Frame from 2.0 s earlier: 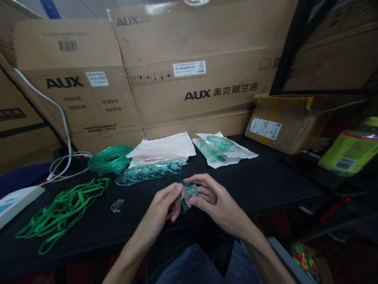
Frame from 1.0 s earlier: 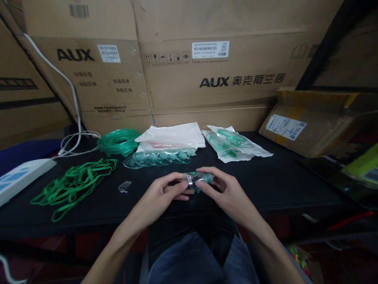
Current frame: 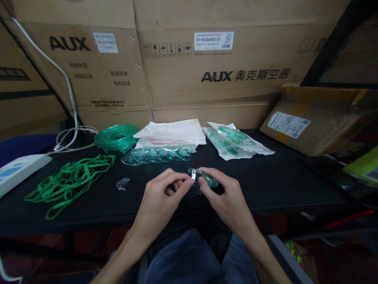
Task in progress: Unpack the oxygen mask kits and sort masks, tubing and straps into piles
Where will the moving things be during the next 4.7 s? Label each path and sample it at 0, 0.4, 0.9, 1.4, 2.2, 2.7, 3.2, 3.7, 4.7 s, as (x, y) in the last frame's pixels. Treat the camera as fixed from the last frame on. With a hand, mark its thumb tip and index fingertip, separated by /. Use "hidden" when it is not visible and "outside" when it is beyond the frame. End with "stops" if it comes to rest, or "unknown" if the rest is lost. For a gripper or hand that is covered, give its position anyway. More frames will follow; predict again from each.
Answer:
clear green oxygen mask: (201, 179) (199, 179) (200, 182) (202, 185) (202, 189) (200, 184) (200, 186) (200, 186) (201, 166)
left hand: (191, 181)/(192, 181) (190, 180)/(191, 183) (192, 183)/(194, 186) (193, 185)/(195, 177) (195, 193)/(198, 178) (193, 188)/(194, 173) (193, 189)/(196, 176) (179, 182)/(175, 179) (154, 167)/(157, 156)
right hand: (200, 179)/(194, 175) (197, 180)/(191, 175) (200, 181)/(192, 176) (201, 181)/(194, 179) (201, 178)/(198, 186) (199, 188)/(196, 176) (200, 183)/(196, 182) (199, 181)/(198, 186) (199, 166)/(198, 158)

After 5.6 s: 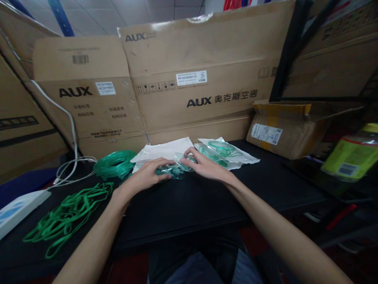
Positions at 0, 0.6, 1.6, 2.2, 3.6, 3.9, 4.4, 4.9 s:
clear green oxygen mask: (186, 162) (184, 165) (181, 165) (187, 164) (183, 168) (181, 168) (181, 168) (178, 171)
right hand: (180, 160)/(185, 160) (181, 162)/(185, 162) (180, 162)/(183, 163) (185, 158)/(188, 161) (183, 164)/(185, 167) (187, 165)/(186, 164) (187, 170)/(184, 165) (183, 171)/(179, 166)

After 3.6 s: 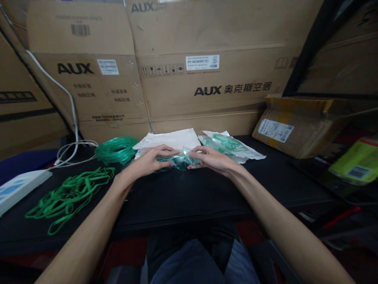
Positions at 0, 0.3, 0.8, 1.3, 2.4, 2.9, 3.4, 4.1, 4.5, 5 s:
white and clear kit pouch: (233, 144) (233, 144) (233, 144) (233, 144) (233, 144) (233, 144) (235, 143) (236, 120) (226, 122) (228, 117)
coil of green tubing: (227, 141) (227, 141) (227, 141) (227, 141) (227, 141) (227, 141) (231, 135) (238, 110) (229, 114) (227, 116)
clear green oxygen mask: hidden hidden hidden hidden hidden hidden (227, 148) (225, 125) (214, 135) (207, 140)
green elastic strap: hidden hidden hidden hidden hidden hidden hidden (239, 126) (229, 132) (218, 142)
left hand: (175, 164)/(182, 154) (175, 163)/(180, 155) (174, 163)/(178, 153) (174, 161)/(176, 152) (169, 157)/(174, 150) (219, 152)/(216, 149) (224, 143)/(223, 145) (231, 141)/(234, 139) (226, 134)/(223, 133) (219, 128)/(218, 131)
right hand: (188, 153)/(189, 157) (191, 155)/(191, 154) (191, 160)/(188, 155) (187, 161)/(183, 156) (199, 140)/(193, 141) (238, 137)/(247, 146) (241, 135)/(241, 139) (248, 122)/(245, 120) (238, 127)/(236, 116) (231, 137)/(226, 130)

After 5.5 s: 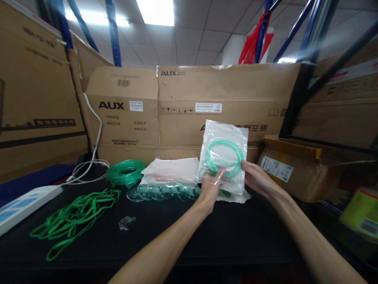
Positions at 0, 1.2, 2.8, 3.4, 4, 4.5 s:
white and clear kit pouch: (223, 156) (174, 163) (177, 169) stops
coil of green tubing: (224, 159) (226, 219) (227, 217) (222, 214) (221, 227) (219, 228)
clear green oxygen mask: (211, 173) (204, 214) (202, 212) (200, 212) (195, 222) (194, 226)
green elastic strap: hidden (209, 231) (216, 236) (216, 236) (214, 252) (215, 262)
left hand: (227, 167)/(227, 171) (215, 213)/(210, 218) (171, 158)/(171, 153) (202, 217)/(206, 208) (192, 231)/(196, 215) (193, 224)/(201, 217)
right hand: (240, 161)/(232, 165) (170, 148)/(171, 145) (189, 167)/(188, 161) (218, 209)/(219, 213) (221, 229)/(220, 230) (218, 228)/(216, 230)

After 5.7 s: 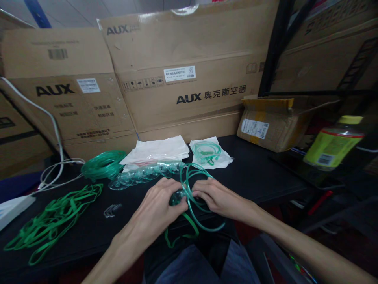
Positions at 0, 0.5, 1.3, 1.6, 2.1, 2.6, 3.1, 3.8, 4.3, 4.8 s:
coil of green tubing: (203, 197) (202, 196) (203, 199) (209, 198) (219, 214) (214, 205) (192, 183) (94, 155) (99, 161) (99, 161)
clear green oxygen mask: (178, 198) (174, 199) (164, 191) (149, 200) (149, 200) (149, 200) (149, 200) (149, 200) (149, 200) (147, 202)
green elastic strap: (182, 230) (185, 227) (166, 236) (165, 236) stops
left hand: (183, 197)/(186, 198) (183, 194)/(185, 193) (177, 181)/(178, 177) (190, 183)/(189, 182) (198, 192)/(198, 185) (202, 181)/(206, 166) (180, 158)/(191, 150) (84, 153)/(87, 157) (97, 151)/(84, 147) (137, 170)/(138, 172)
right hand: (194, 193)/(196, 203) (192, 196)/(194, 200) (205, 206)/(204, 200) (229, 202)/(237, 220) (225, 216)/(223, 231) (223, 202)/(232, 212) (206, 174)/(210, 181) (206, 167)/(202, 173) (198, 176)/(197, 183) (137, 223)/(139, 195)

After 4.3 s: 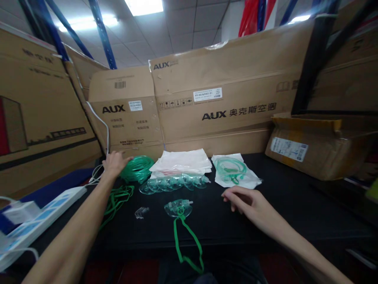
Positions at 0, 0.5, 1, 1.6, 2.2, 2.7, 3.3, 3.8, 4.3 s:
clear green oxygen mask: (178, 208) (174, 210) (202, 196) (211, 212) (208, 218) (209, 218) (210, 217) (213, 212) (213, 212)
green elastic strap: (188, 245) (189, 253) (195, 240) (201, 246) (198, 247) (196, 244) (198, 248) (208, 243) (203, 242)
left hand: (134, 156)/(125, 152) (170, 178)/(169, 180) (200, 211)/(194, 206) (202, 216)/(201, 219) (196, 214)/(196, 226) (197, 215)/(196, 224) (196, 214)/(195, 225) (195, 215)/(195, 222) (201, 221)/(199, 216)
right hand: (224, 193)/(222, 201) (165, 228)/(166, 202) (198, 194)/(199, 189) (202, 212)/(204, 213) (203, 215)/(198, 216) (203, 218)/(198, 219) (204, 217)/(200, 218) (208, 209)/(206, 209) (208, 216)/(204, 215)

